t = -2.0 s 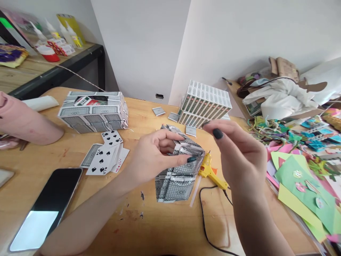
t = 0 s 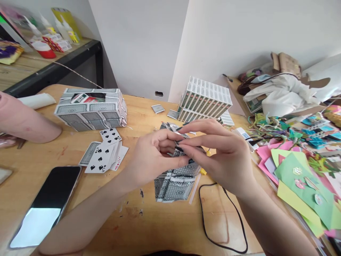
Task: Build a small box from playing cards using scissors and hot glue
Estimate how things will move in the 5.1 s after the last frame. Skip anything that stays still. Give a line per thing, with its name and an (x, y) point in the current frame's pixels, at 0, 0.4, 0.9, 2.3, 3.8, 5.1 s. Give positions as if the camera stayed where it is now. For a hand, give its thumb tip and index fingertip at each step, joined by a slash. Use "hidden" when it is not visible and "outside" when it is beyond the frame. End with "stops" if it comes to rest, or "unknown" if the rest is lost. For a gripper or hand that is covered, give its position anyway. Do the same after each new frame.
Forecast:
open playing-card box: (176, 165) (175, 166) (176, 164) (175, 170) (166, 163) (162, 160)
left hand: (190, 160)/(186, 144) (188, 161)/(186, 150) (188, 161)/(186, 144) (177, 164)/(178, 159) (193, 176)/(198, 173) (185, 148)/(185, 151)
right hand: (183, 145)/(178, 153) (185, 146)/(175, 158) (195, 147)/(184, 137) (195, 162)/(186, 143) (199, 163)/(192, 150) (192, 154)/(187, 155)

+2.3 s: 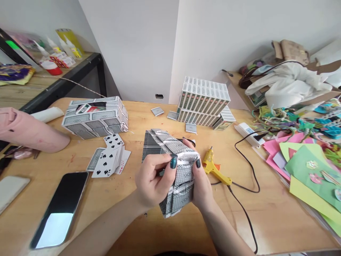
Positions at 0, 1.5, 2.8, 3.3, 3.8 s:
open playing-card box: (172, 171) (165, 165) (163, 161) (157, 157) (156, 161)
left hand: (173, 164)/(172, 160) (191, 176)/(195, 172) (184, 148)/(185, 151) (174, 140)/(178, 147) (170, 148)/(174, 152)
right hand: (192, 162)/(184, 143) (199, 163)/(191, 150) (191, 153)/(187, 155) (187, 145)/(182, 147) (188, 152)/(182, 149)

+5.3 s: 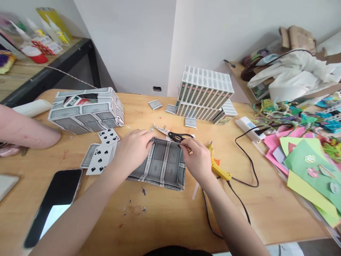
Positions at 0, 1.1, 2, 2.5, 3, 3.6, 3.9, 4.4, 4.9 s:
open playing-card box: (156, 164) (164, 186) (163, 182) (161, 182) (161, 182) (161, 181) (161, 182) stops
yellow hot glue gun: (216, 164) (236, 147) (179, 141) (174, 143) (176, 144) (180, 140) (174, 135) (214, 130) (244, 153)
left hand: (152, 140)/(157, 139) (155, 160)/(160, 163) (156, 156)/(155, 157) (150, 154)/(149, 162) (151, 154)/(149, 163) (151, 154)/(149, 163) (153, 155)/(151, 162) (161, 158)/(161, 158) (161, 159)/(161, 157)
right hand: (183, 145)/(179, 147) (229, 154)/(228, 150) (178, 150)/(180, 153) (171, 150)/(176, 155) (174, 150)/(175, 155) (178, 147)/(186, 153) (172, 143)/(188, 147) (208, 129)/(212, 144) (243, 148)/(237, 151)

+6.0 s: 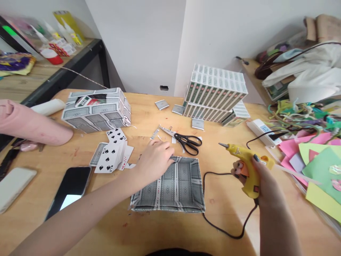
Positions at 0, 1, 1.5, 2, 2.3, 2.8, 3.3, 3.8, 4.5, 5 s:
open playing-card box: (168, 185) (173, 183) (177, 195) (178, 196) (178, 196) (178, 198) (180, 200) (179, 199) (179, 199) (179, 196)
yellow hot glue gun: hidden (240, 143) (193, 154) (181, 156) (185, 160) (194, 158) (192, 157) (186, 154) (185, 154) (199, 151)
left hand: (172, 160)/(170, 159) (144, 160)/(148, 159) (147, 160)/(150, 166) (152, 161)/(151, 159) (153, 161)/(150, 161) (151, 162)/(148, 170) (152, 163)/(149, 172) (153, 163)/(148, 173) (154, 164)/(148, 175) (154, 163)/(150, 169)

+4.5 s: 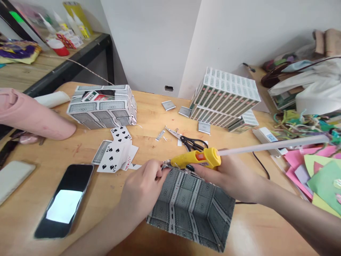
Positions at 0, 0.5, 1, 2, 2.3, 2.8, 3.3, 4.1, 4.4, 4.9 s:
open playing-card box: (191, 207) (190, 203) (188, 195) (196, 201) (201, 190) (200, 186) (198, 192) stops
yellow hot glue gun: (199, 159) (215, 157) (246, 164) (261, 173) (272, 179) (257, 171) (250, 169) (250, 168) (250, 166) (257, 166)
left hand: (164, 167)/(158, 178) (163, 166)/(160, 172) (163, 165)/(164, 162) (163, 166)/(169, 175) (165, 169)/(173, 179) (167, 164)/(178, 170) (172, 162)/(180, 162) (171, 161)/(177, 170) (171, 162)/(176, 173) (175, 163)/(180, 167)
right hand: (191, 165)/(194, 175) (204, 163)/(206, 173) (238, 156)/(233, 172) (262, 167)/(249, 173) (284, 177)/(258, 178) (261, 168)/(246, 162) (255, 167)/(237, 168) (256, 167)/(235, 167) (258, 167)/(236, 168) (266, 168)/(243, 167)

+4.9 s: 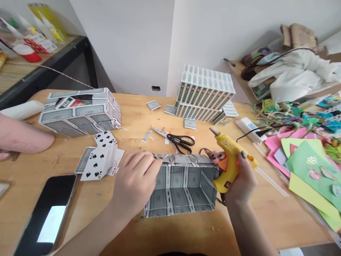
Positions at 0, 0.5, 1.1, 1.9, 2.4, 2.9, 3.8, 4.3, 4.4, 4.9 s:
open playing-card box: (181, 185) (183, 183) (171, 168) (159, 165) (142, 145) (152, 141) stops
yellow hot glue gun: (232, 154) (238, 160) (261, 162) (255, 165) (247, 166) (183, 178) (172, 175) (175, 174) (176, 173) (168, 180)
left hand: (155, 162)/(161, 165) (155, 168)/(161, 178) (144, 148)/(144, 155) (130, 164)/(124, 170) (125, 161)/(112, 172) (139, 159)/(132, 169) stops
right hand: (240, 155)/(221, 157) (246, 159)/(230, 160) (278, 166)/(256, 163) (266, 165)/(250, 166) (253, 164)/(241, 164) (173, 185)/(178, 197) (164, 178)/(172, 192) (166, 177)/(177, 190) (167, 178)/(178, 189) (171, 185)/(179, 187)

